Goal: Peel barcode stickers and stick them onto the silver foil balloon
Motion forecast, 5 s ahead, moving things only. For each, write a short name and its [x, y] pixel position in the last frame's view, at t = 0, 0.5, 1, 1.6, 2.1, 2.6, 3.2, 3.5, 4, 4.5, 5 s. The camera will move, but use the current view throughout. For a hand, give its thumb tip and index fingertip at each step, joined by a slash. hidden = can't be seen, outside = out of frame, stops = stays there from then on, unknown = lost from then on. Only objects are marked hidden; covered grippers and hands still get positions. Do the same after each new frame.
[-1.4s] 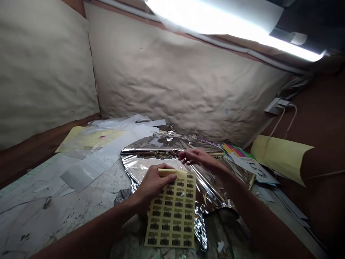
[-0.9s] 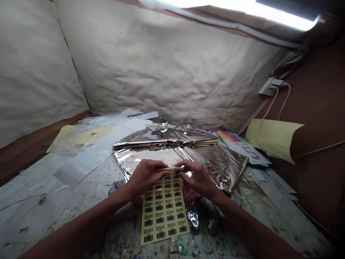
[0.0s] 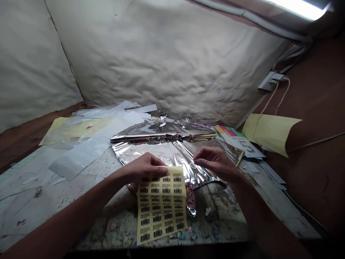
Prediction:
yellow barcode sticker sheet: [161, 204] [158, 234] [156, 232] [153, 236] [160, 234] [167, 234] [165, 232] [170, 222] [174, 208] [175, 218] [174, 187]
silver foil balloon: [171, 155] [171, 155] [173, 158] [172, 159] [171, 158] [168, 154] [159, 150] [162, 128] [161, 129] [164, 128] [164, 128]
left hand: [170, 174]/[169, 177] [171, 215]/[173, 212] [171, 219]/[174, 212] [176, 221]/[184, 185] [178, 217]/[184, 173] [181, 219]/[182, 165] [178, 222]/[185, 185] [177, 225]/[185, 188] [175, 225]/[184, 188] [177, 225]/[185, 185] [174, 167]/[171, 153]
right hand: [189, 166]/[189, 165] [185, 182]/[184, 181] [193, 189]/[189, 189] [192, 173]/[192, 175] [188, 173]/[192, 173] [191, 168]/[195, 169] [184, 144]/[185, 147] [170, 113]/[171, 115] [163, 118]/[164, 115] [194, 121]/[194, 123] [183, 165]/[182, 162]

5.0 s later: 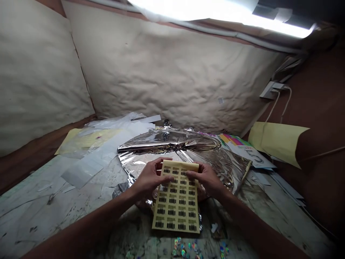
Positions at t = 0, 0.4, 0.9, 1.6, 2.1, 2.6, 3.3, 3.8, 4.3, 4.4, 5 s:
yellow barcode sticker sheet: [177, 198] [175, 193] [173, 198] [176, 200] [177, 201] [156, 245] [157, 245] [159, 243] [164, 244] [164, 243] [164, 240]
silver foil balloon: [175, 157] [175, 157] [175, 157] [175, 157] [175, 157] [175, 157] [175, 157] [175, 168] [168, 165] stops
left hand: [177, 177]/[174, 163] [174, 169]/[175, 169] [176, 174]/[172, 182] [177, 178]/[177, 181] [176, 175]/[174, 183] [183, 231]/[181, 236] [184, 231]/[184, 233] [186, 224]/[189, 211] [181, 220]/[185, 180] stops
right hand: [186, 175]/[185, 172] [189, 169]/[185, 179] [184, 174]/[181, 170] [185, 175]/[183, 172] [186, 178]/[184, 178] [195, 184]/[194, 184] [198, 197]/[193, 190] [196, 190]/[196, 190] [193, 173]/[194, 175] [191, 171]/[194, 172] [191, 179]/[194, 176]

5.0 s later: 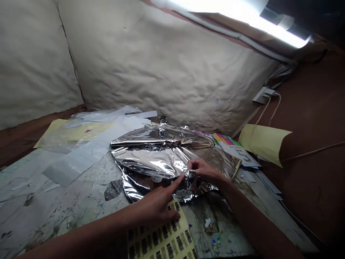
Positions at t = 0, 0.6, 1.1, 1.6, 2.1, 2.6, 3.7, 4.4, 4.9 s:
yellow barcode sticker sheet: [161, 237] [166, 237] [162, 233] [176, 210] [170, 196] [171, 200] [161, 241] [156, 251] [153, 245]
silver foil balloon: [164, 161] [168, 163] [162, 139] [160, 136] [164, 135] stops
left hand: [179, 217]/[182, 175] [181, 216]/[187, 179] [182, 218]/[188, 199] [180, 222]/[184, 208] [174, 166]/[170, 153] [180, 178]/[177, 163] [182, 221]/[184, 212] [180, 245]/[188, 198] [177, 243]/[187, 200]
right hand: [188, 176]/[191, 173] [191, 175]/[191, 181] [175, 121]/[179, 126] [162, 122]/[164, 121] [190, 156]/[179, 154] [185, 179]/[182, 175] [195, 182]/[195, 180] [186, 191]/[184, 188] [194, 197]/[190, 197]

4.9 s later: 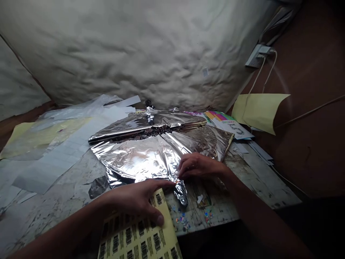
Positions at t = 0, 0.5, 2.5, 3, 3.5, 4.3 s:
yellow barcode sticker sheet: [139, 234] [140, 230] hidden [156, 205] [149, 182] [146, 198]
silver foil balloon: [158, 154] [158, 152] [150, 121] stops
left hand: [163, 228]/[176, 183] [161, 213]/[170, 168] unknown
right hand: [182, 179]/[179, 179] [179, 171]/[180, 169] [152, 110]/[154, 108] [146, 114]/[145, 114] [164, 155]/[164, 153] [179, 145]/[179, 144]

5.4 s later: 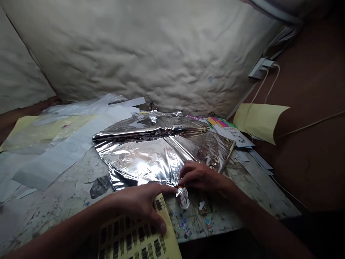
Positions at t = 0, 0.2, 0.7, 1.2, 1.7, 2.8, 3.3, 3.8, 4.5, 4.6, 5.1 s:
yellow barcode sticker sheet: [137, 236] [141, 235] [143, 235] [145, 235] [145, 231] [157, 188] [160, 184] [160, 190] [162, 192] [162, 192] [144, 239]
silver foil balloon: [161, 156] [162, 155] [162, 153] [160, 153] [151, 143] [154, 123] stops
small barcode sticker: hidden hidden hidden hidden hidden hidden hidden hidden [164, 156] [173, 156] [180, 176]
left hand: [166, 237]/[182, 192] [166, 230]/[180, 184] [167, 231]/[176, 174] [168, 226]/[177, 170] [168, 229]/[176, 174] [161, 160]/[152, 140] [160, 158]/[163, 158] [160, 161]/[165, 164] [162, 158]/[165, 167] [159, 154]/[163, 165] [173, 217]/[182, 192]
right hand: [186, 186]/[181, 186] [184, 179]/[184, 180] [185, 165]/[187, 165] [183, 170]/[184, 170] [177, 136]/[180, 139] [163, 128]/[156, 132] [170, 158]/[167, 151] [166, 159]/[163, 158] [171, 158]/[169, 158] [177, 153]/[177, 154] [182, 178]/[183, 177]

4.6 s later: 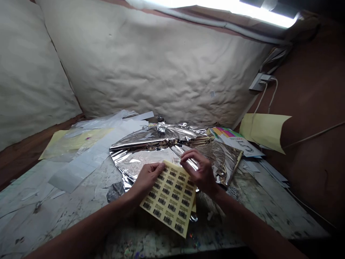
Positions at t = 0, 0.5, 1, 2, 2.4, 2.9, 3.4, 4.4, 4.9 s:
yellow barcode sticker sheet: [170, 197] [154, 242] [153, 246] [135, 242] [126, 245] [144, 240] [150, 236] [151, 216] [167, 182]
silver foil balloon: [167, 156] [167, 156] [167, 156] [167, 156] [167, 156] [167, 165] [165, 157] [159, 134] [158, 132]
small barcode sticker: [179, 163] [186, 183] [183, 185] hidden hidden hidden hidden hidden hidden
left hand: [167, 162]/[170, 172] [181, 222]/[189, 200] [181, 224]/[189, 199] [166, 253]/[182, 233] [161, 245]/[177, 235] [171, 212]/[178, 200] [172, 216]/[185, 193] [172, 216]/[183, 194] [162, 157]/[159, 149]
right hand: [183, 161]/[183, 161] [188, 185]/[189, 184] [189, 183]/[186, 184] [190, 198]/[185, 199] [186, 203]/[180, 203] [186, 184]/[187, 180] [188, 159]/[191, 161] [160, 123]/[160, 118] [179, 166]/[175, 157]

